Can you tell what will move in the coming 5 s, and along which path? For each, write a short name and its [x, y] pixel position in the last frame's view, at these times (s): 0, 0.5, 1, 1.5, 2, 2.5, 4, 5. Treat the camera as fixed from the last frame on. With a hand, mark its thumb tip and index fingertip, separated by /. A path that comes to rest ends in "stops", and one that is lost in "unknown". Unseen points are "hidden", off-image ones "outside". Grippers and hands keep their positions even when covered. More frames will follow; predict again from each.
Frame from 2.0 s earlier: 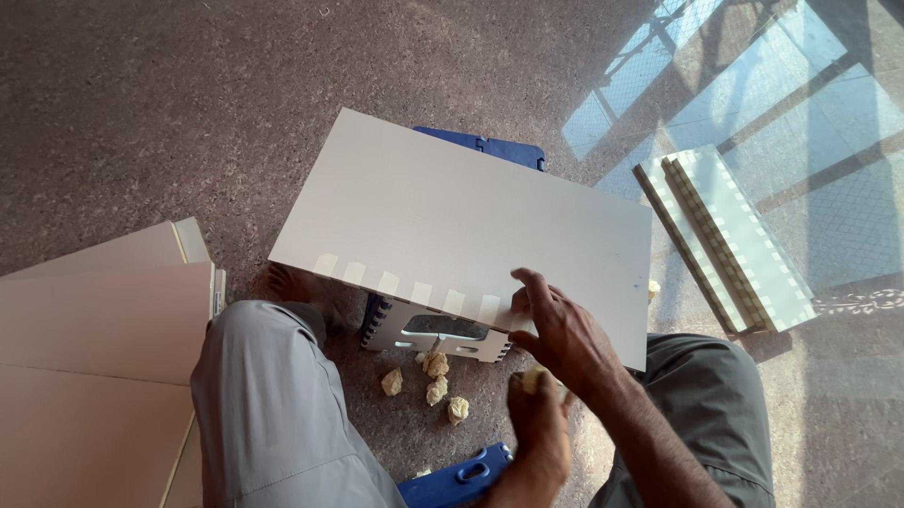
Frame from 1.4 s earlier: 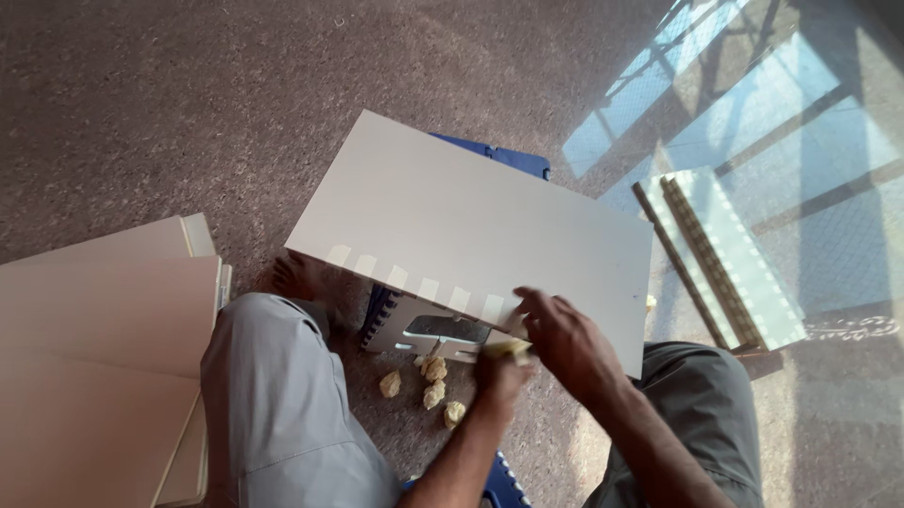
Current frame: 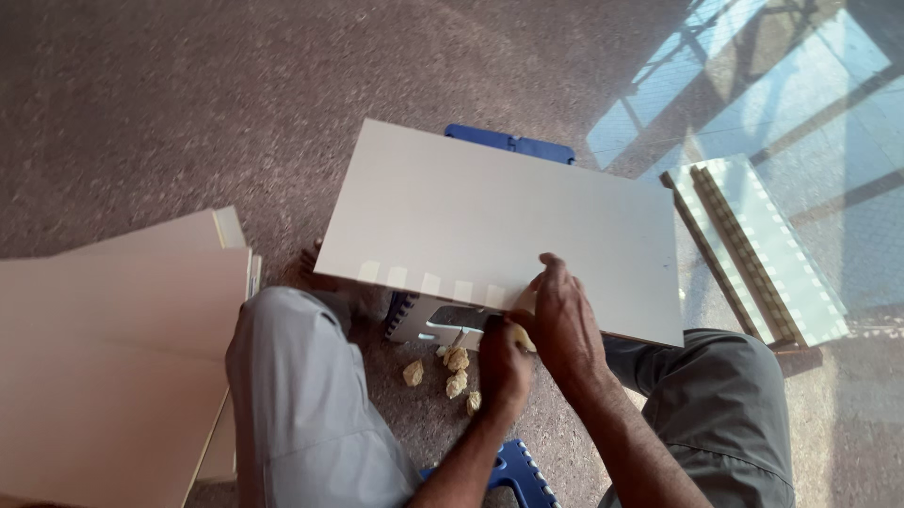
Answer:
crumpled wad of masking tape: [521, 336] [513, 352] [500, 322] [511, 328] [520, 354] [524, 358] [505, 376] [459, 378]
left hand: [539, 324]/[527, 309] [496, 335]/[505, 334] [497, 314]/[514, 315] [518, 337]/[514, 316] [504, 349]/[514, 335] [520, 322]/[527, 333] [481, 333]/[483, 331] [463, 340]/[479, 313]
right hand: [515, 316]/[544, 262] [513, 312]/[550, 261] [536, 290]/[538, 276] [533, 328]/[546, 300] [523, 310]/[537, 283] [537, 298]/[546, 267] [494, 317]/[516, 274] [507, 294]/[514, 248]

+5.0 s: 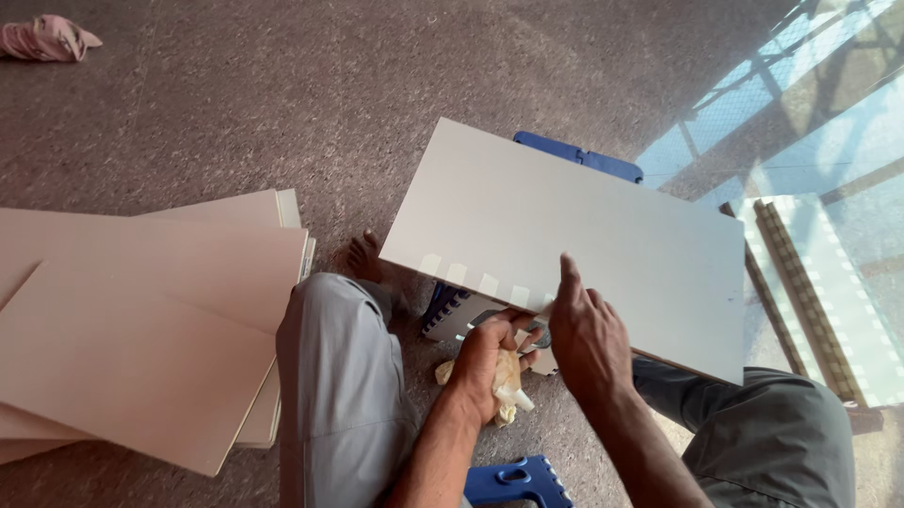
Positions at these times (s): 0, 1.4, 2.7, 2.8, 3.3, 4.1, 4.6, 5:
crumpled wad of masking tape: [507, 380] [528, 408] [511, 382] [513, 379] [514, 384] [500, 378] [496, 370] [492, 363]
left hand: [517, 343]/[533, 319] [546, 354]/[550, 332] [523, 332]/[529, 334] [518, 334]/[522, 332] [541, 331]/[533, 332] [530, 326]/[523, 321] [506, 320]/[504, 318] [483, 326]/[484, 303]
right hand: [563, 303]/[577, 258] [544, 313]/[555, 268] [557, 307]/[563, 280] [552, 310]/[556, 283] [542, 368]/[537, 352] [538, 357]/[534, 322] [547, 342]/[563, 314] [551, 308]/[520, 307]

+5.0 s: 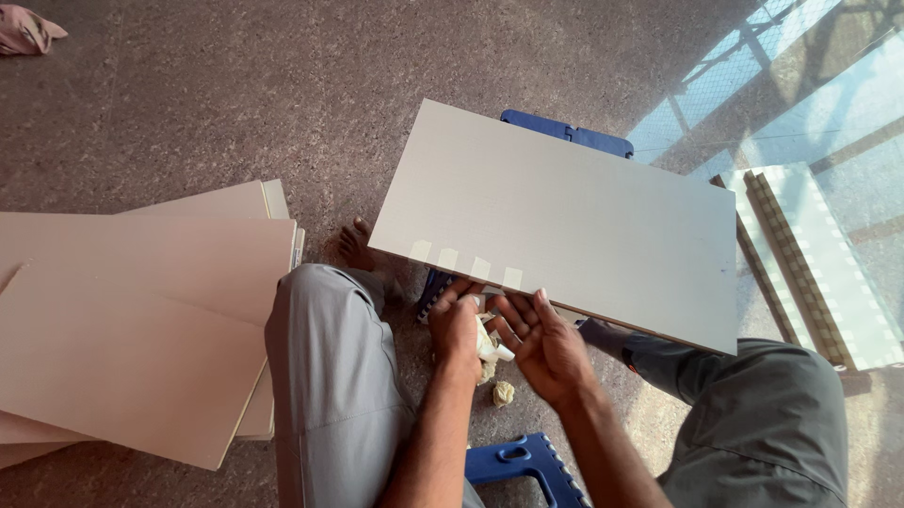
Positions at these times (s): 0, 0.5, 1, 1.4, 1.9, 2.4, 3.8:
crumpled wad of masking tape: [487, 346] [514, 359] [517, 407] [536, 367] [521, 360] [525, 363] [524, 375]
left hand: [476, 309]/[477, 286] [515, 323]/[527, 308] [511, 355]/[519, 342] [541, 327]/[547, 316] [493, 297]/[534, 296] [509, 304]/[535, 297] [526, 329]/[539, 307]
right hand: [543, 289]/[512, 289] [543, 312]/[573, 258] [543, 302]/[572, 250] [547, 300]/[563, 264] [548, 292]/[546, 275] [559, 288]/[556, 254] [532, 299]/[571, 240]

